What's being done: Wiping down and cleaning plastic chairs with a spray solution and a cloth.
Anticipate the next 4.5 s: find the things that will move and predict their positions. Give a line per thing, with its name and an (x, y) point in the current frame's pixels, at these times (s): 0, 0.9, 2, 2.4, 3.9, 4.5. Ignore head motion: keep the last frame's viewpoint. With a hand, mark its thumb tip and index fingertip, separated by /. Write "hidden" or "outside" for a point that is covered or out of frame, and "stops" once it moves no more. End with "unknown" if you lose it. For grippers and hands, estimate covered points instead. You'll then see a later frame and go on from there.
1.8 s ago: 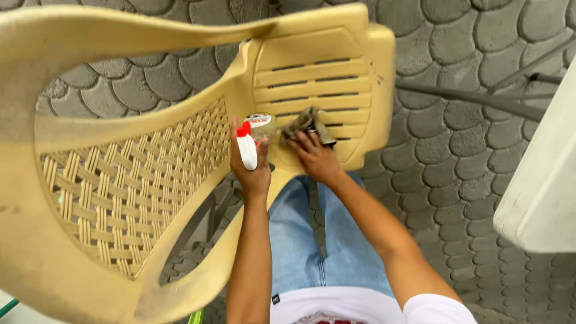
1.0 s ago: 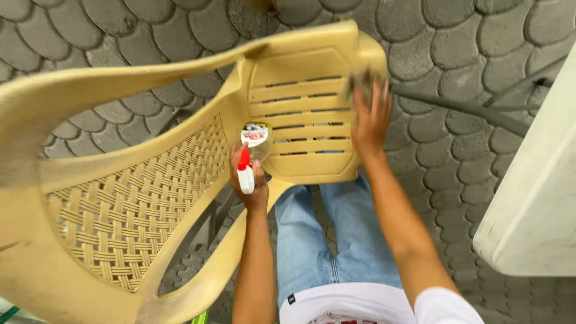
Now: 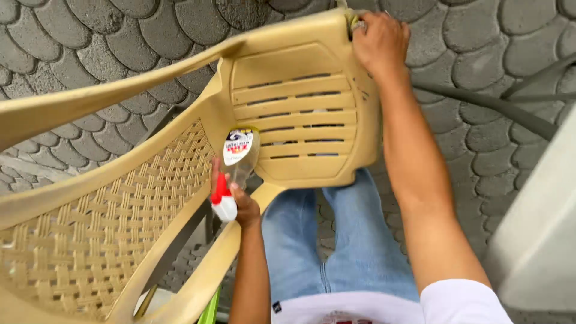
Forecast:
yellow plastic armchair: (219, 140) (219, 140) (219, 140) (219, 140) (250, 132) (322, 212)
clear spray bottle with red and white trigger: (233, 171) (228, 159) outside outside outside outside
dirty gray-yellow cloth: (356, 24) (322, 127) outside outside outside outside
left hand: (231, 178)/(224, 162) (225, 163)/(217, 150) unknown
right hand: (358, 33)/(361, 25) (320, 148)/(313, 130) outside outside outside (435, 303)/outside

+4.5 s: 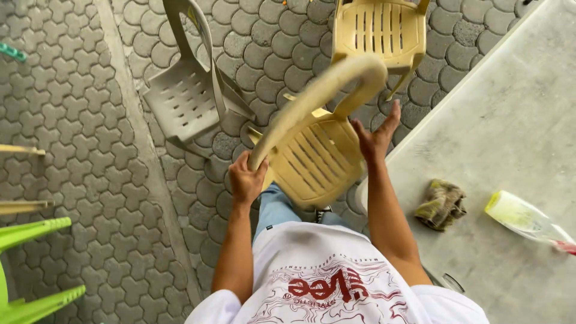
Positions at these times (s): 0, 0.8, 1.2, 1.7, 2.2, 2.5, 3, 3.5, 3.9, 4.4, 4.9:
yellow plastic armchair: (304, 135) (150, 292) (44, 278) outside outside outside outside outside outside outside outside
left hand: (269, 162)/(260, 160) outside outside outside outside outside outside outside outside outside outside
right hand: (351, 120)/(396, 99) (159, 231)/(166, 206) (18, 198)/(12, 179) outside outside outside outside outside outside outside outside

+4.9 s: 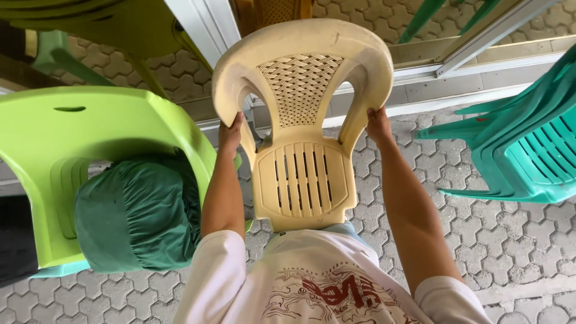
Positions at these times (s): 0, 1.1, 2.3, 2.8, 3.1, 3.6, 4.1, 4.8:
yellow plastic armchair: (297, 137) (313, 170) hidden hidden hidden hidden hidden hidden
left hand: (245, 110)/(236, 116) outside outside outside outside outside outside outside
right hand: (369, 106)/(372, 109) (303, 276)/(290, 264) outside outside outside outside outside outside

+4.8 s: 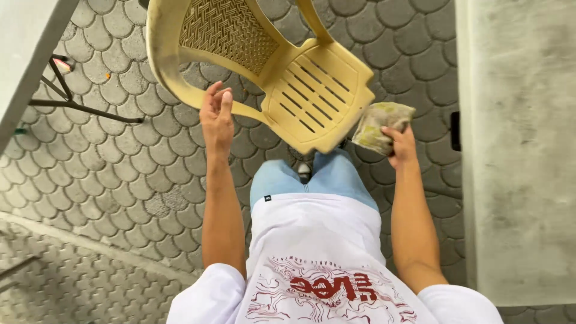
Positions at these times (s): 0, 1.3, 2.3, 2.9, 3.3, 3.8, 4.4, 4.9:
yellow plastic armchair: (277, 70) (271, 59) (273, 49) (273, 42) (270, 35) (261, 28) stops
dirty gray-yellow cloth: (383, 126) (320, 89) (294, 83) (282, 78) (270, 72) outside outside (281, 17)
left hand: (229, 93)/(220, 81) (177, 10)/outside (177, 14)/outside (177, 8)/outside outside outside (124, 73)/(107, 56) outside
right hand: (383, 127)/(396, 113) (313, 93)/(328, 100) (277, 94)/(283, 79) (271, 88)/(273, 72) (271, 77)/(278, 66) (190, 13)/outside (206, 14)/outside (272, 30)/(281, 18)

